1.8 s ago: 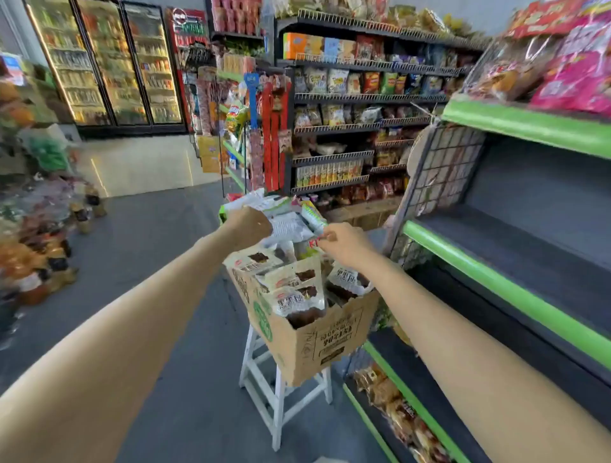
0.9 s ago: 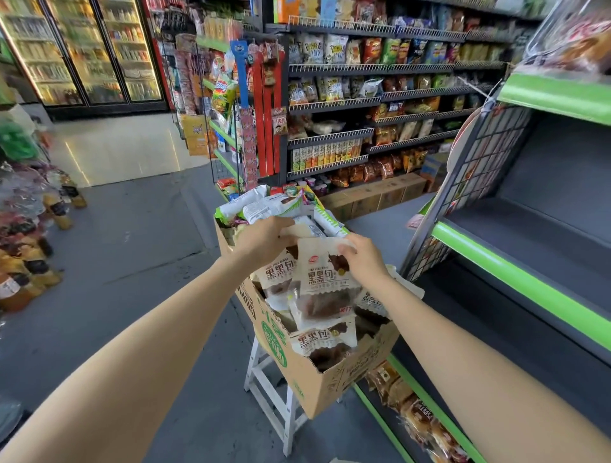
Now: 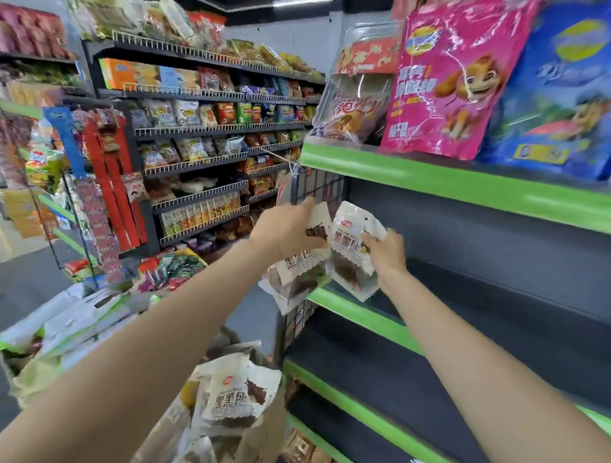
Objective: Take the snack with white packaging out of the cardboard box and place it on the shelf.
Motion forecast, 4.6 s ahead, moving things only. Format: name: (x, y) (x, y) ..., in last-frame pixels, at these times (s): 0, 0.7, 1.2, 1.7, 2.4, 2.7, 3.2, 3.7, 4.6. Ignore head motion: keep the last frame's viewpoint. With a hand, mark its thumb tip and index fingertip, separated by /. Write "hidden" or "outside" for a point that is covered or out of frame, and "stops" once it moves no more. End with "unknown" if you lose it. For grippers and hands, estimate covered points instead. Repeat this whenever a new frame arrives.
white snack pouch: (355, 250) (375, 246) (360, 224) (376, 212) stops
white snack pouch: (301, 263) (336, 257) (339, 254) (355, 251) (363, 242) (358, 234) (356, 232) (360, 221) (360, 221)
left hand: (327, 239)/(308, 199) (338, 230)/(343, 217) (341, 226)/(350, 210) (360, 224)/(367, 209) (353, 261)/(349, 245) (357, 254)/(342, 235) (342, 233)/(334, 227) (295, 266)/(298, 275) (187, 360)/(199, 361)
right hand: (364, 233)/(370, 237) (363, 266)/(388, 254) (368, 236)/(369, 228) (357, 259)/(363, 238) (370, 251)/(378, 248) (364, 244)/(373, 238) (366, 235)/(381, 220) (317, 268)/(311, 262) (266, 363)/(265, 368)

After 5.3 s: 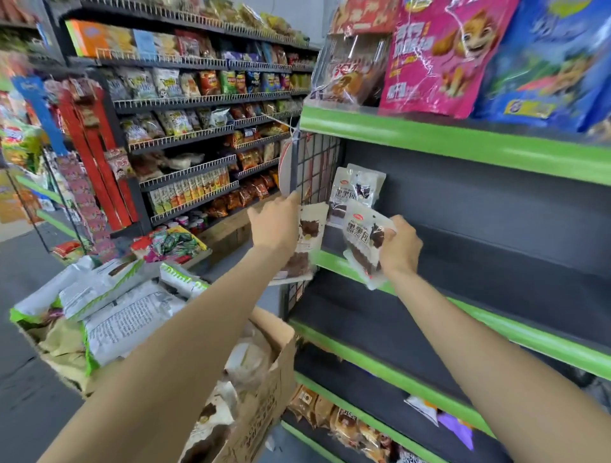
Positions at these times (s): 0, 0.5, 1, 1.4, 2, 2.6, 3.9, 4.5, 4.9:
white snack pouch: (366, 243) (355, 208) (350, 188) stops
white snack pouch: (302, 243) (333, 213) (337, 216) (339, 216) (339, 199) stops
white snack pouch: (211, 422) (211, 422) (211, 422) (211, 422) (211, 422) (193, 435) (343, 207) (339, 220) (331, 220)
left hand: (272, 218)/(292, 203) (317, 178)/(325, 181) (326, 179)/(331, 181) (323, 189)/(332, 188) (285, 231)/(290, 235) (180, 325)/(185, 348) (331, 224)/(315, 210) (326, 244)/(314, 227) (327, 239)/(318, 229)
right hand: (399, 235)/(386, 233) (368, 189)/(356, 183) (350, 217)/(362, 188) (338, 232)/(360, 207) (310, 247)/(308, 233) (202, 436)/(188, 378) (331, 239)/(344, 230) (342, 247)/(358, 236) (339, 245)/(341, 247)

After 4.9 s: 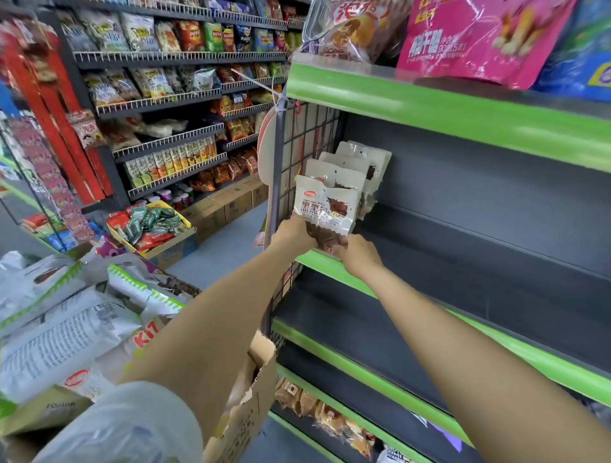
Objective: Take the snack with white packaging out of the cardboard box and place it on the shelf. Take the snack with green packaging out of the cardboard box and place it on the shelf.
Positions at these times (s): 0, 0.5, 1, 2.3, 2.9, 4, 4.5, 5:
green and white chocolate bread bag: (146, 289) (146, 289) (146, 289) (65, 254) (223, 276) (513, 198) (508, 194) (531, 172)
green and white chocolate bread bag: (62, 346) (62, 346) (62, 346) (122, 286) (219, 314) (416, 226) (420, 209) (429, 209)
left hand: (318, 237)/(308, 224) (264, 251)/(264, 254) (109, 356)/(85, 308) (94, 253)/(107, 267) (211, 256)/(217, 273) (409, 194)/(392, 202) (403, 192)/(388, 181) (408, 192)/(394, 184)
right hand: (332, 246)/(334, 247) (300, 263)/(296, 256) (155, 350)/(160, 294) (161, 253)/(154, 262) (251, 261)/(320, 220) (451, 176)/(455, 168) (462, 189)/(458, 171) (452, 170)/(450, 166)

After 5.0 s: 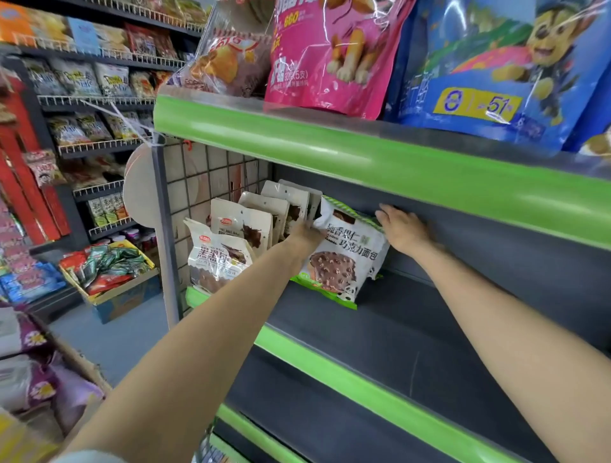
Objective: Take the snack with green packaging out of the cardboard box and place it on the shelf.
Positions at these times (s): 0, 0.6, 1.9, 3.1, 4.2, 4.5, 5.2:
green and white chocolate bread bag: (342, 254) (349, 250) (351, 229) stops
green and white chocolate bread bag: outside outside outside outside (87, 287) (285, 253) (355, 260)
green and white chocolate bread bag: outside outside outside outside outside (168, 225) (298, 251)
left hand: (325, 234)/(317, 224) (332, 235)/(328, 229) outside outside outside (142, 223)/(116, 230) (285, 240)/(262, 245)
right hand: (377, 209)/(379, 205) (362, 234)/(379, 210) outside outside (63, 285)/(147, 264) (304, 259)/(344, 251) (359, 267)/(378, 261)

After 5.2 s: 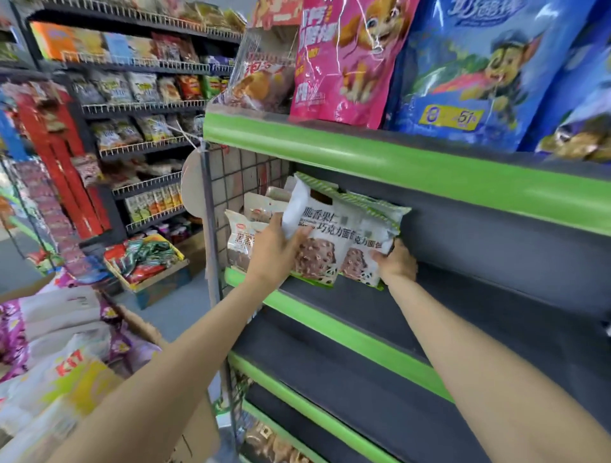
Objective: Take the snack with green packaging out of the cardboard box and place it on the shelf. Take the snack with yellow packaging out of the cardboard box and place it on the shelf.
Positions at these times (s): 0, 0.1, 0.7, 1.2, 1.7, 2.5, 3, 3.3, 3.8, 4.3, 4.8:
green and white chocolate bread bag: (368, 243) (372, 244) (359, 212) stops
green and white chocolate bread bag: (319, 234) (327, 236) (361, 253) (352, 253) stops
yellow pineapple bread bag: (59, 387) (59, 387) (59, 387) (59, 387) (59, 387) (68, 383) (114, 319) (264, 285) (477, 277) (455, 255) (459, 262)
left hand: (308, 224)/(290, 229) (313, 226)/(297, 226) (344, 242)/(327, 224) (316, 244)/(314, 233) (107, 283)/(113, 289) (17, 405)/(29, 364) (49, 316)/(38, 304) (215, 270)/(202, 263) (478, 290)/(442, 249) (453, 265)/(423, 231) (448, 263)/(438, 247)
right hand: (371, 249)/(389, 244) (370, 248)/(390, 244) (361, 261)/(375, 267) (360, 246)/(380, 221) (142, 293)/(142, 283) (50, 387)/(54, 354) (96, 299)/(125, 282) (233, 273)/(274, 259) (501, 272)/(505, 269) (480, 271)/(503, 255) (495, 278)/(504, 256)

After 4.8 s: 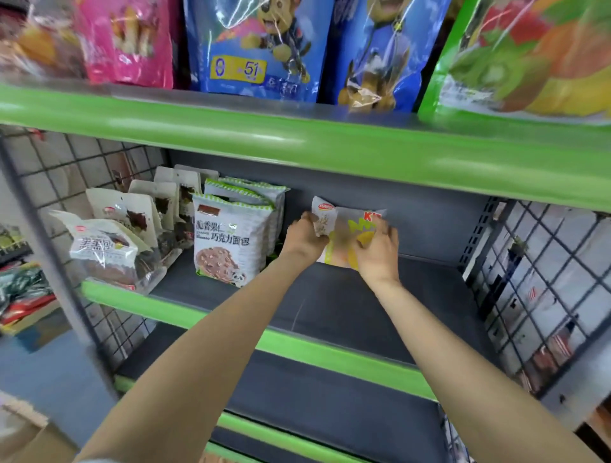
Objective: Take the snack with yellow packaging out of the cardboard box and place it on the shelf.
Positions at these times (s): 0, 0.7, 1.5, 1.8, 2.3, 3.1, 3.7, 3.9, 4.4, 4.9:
yellow pineapple bread bag: hidden hidden outside outside (169, 330) (332, 264) (286, 242) stops
yellow pineapple bread bag: outside outside outside outside (23, 281) (290, 219) (335, 266) (338, 270) (313, 252) (323, 284)
left hand: (321, 235)/(314, 221) outside outside outside (52, 309)/outside (312, 232)/(261, 214) (306, 267)/(295, 245) (318, 301)/(307, 272) (290, 270)/(289, 227) (298, 303)/(320, 245)
right hand: (361, 243)/(369, 221) outside outside outside (247, 303)/(242, 297) (359, 226)/(385, 219) (343, 248)/(333, 238) (347, 254)/(334, 241) (343, 260)/(360, 241) (320, 301)/(345, 266)

